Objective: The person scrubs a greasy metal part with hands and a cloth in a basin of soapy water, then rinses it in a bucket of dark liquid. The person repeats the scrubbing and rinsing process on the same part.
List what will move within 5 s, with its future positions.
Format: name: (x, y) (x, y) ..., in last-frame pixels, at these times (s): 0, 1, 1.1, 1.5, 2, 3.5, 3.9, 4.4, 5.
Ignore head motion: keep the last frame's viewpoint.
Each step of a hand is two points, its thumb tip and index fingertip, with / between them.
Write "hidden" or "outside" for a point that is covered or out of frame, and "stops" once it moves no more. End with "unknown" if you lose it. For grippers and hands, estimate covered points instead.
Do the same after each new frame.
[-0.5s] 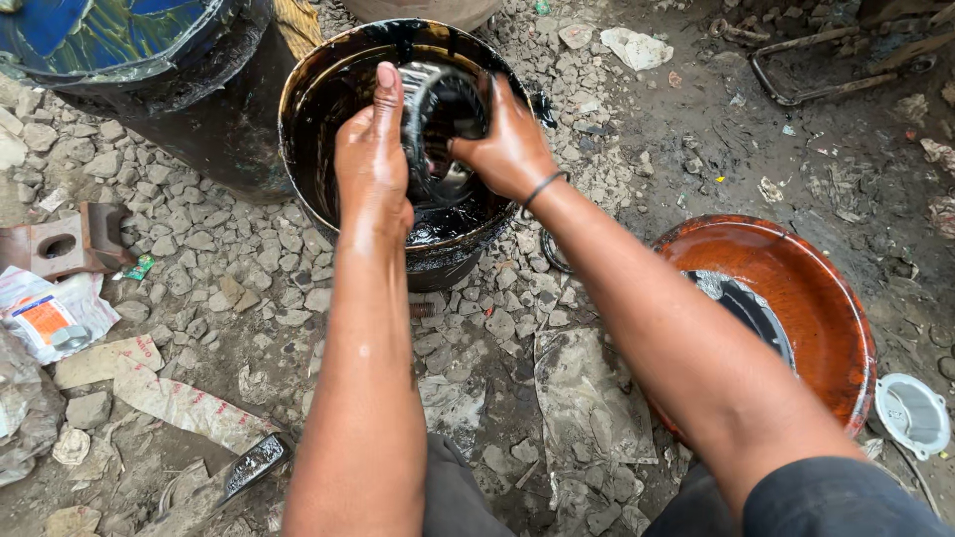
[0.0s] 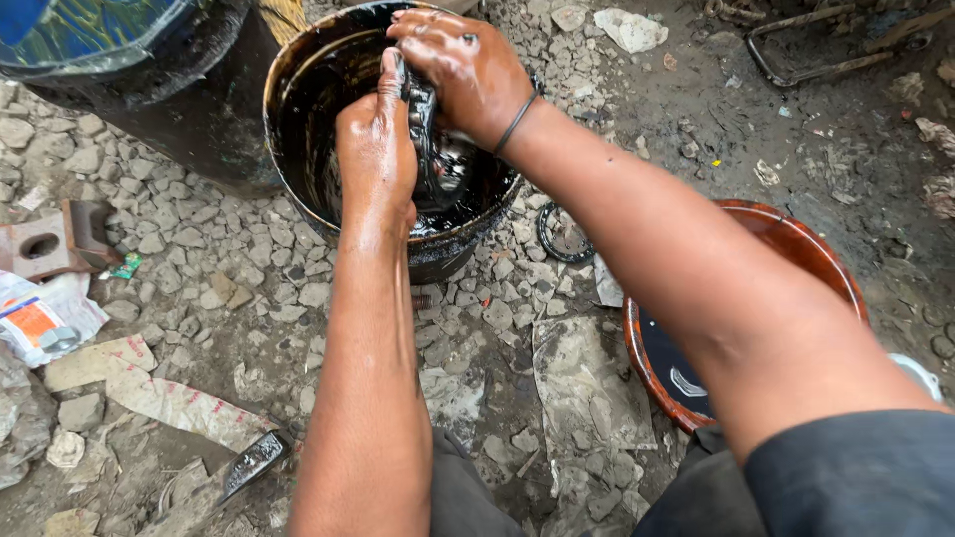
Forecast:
metal roller bearing: (431, 142) (416, 147) (413, 146) (405, 97) (423, 148) (380, 117) (424, 92) (779, 227) (666, 335)
left hand: (383, 66)/(403, 138) (344, 53)/(400, 118) (360, 62)/(404, 131) (364, 79)/(395, 124) (402, 69)/(422, 130) (397, 90)/(395, 113) (434, 64)/(427, 71) (797, 200)/(782, 208) (673, 335)/(664, 330)
right hand: (430, 88)/(403, 53) (419, 77)/(405, 65) (415, 78)/(405, 61) (404, 107)/(418, 118) (421, 92)/(412, 70) (461, 232)/(482, 169) (526, 268)/(534, 215) (724, 302)/(738, 298) (717, 334)/(709, 332)

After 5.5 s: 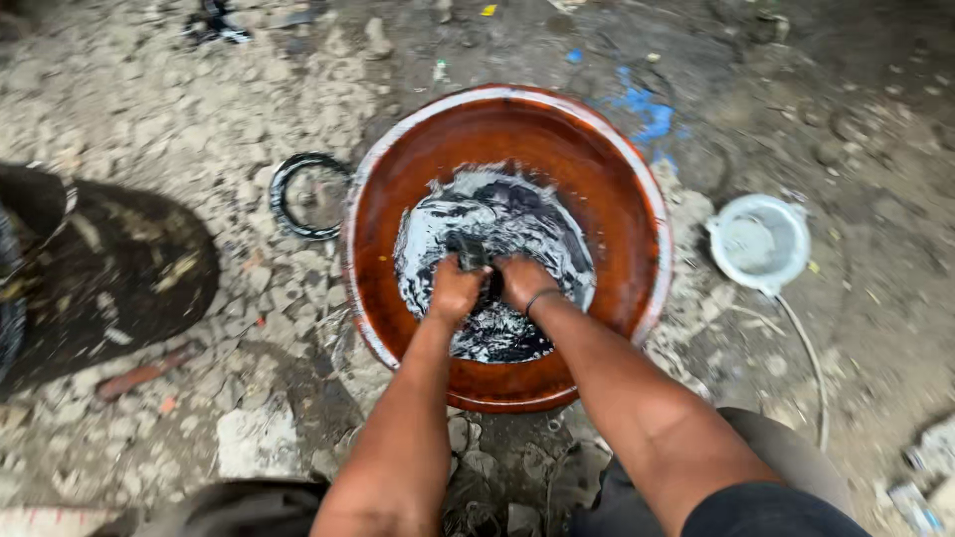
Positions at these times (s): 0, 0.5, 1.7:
left hand: (485, 265)/(475, 259) (467, 225)/(480, 236) (472, 234)/(491, 251)
right hand: (512, 280)/(502, 260) (546, 271)/(555, 248) (486, 256)/(491, 240)

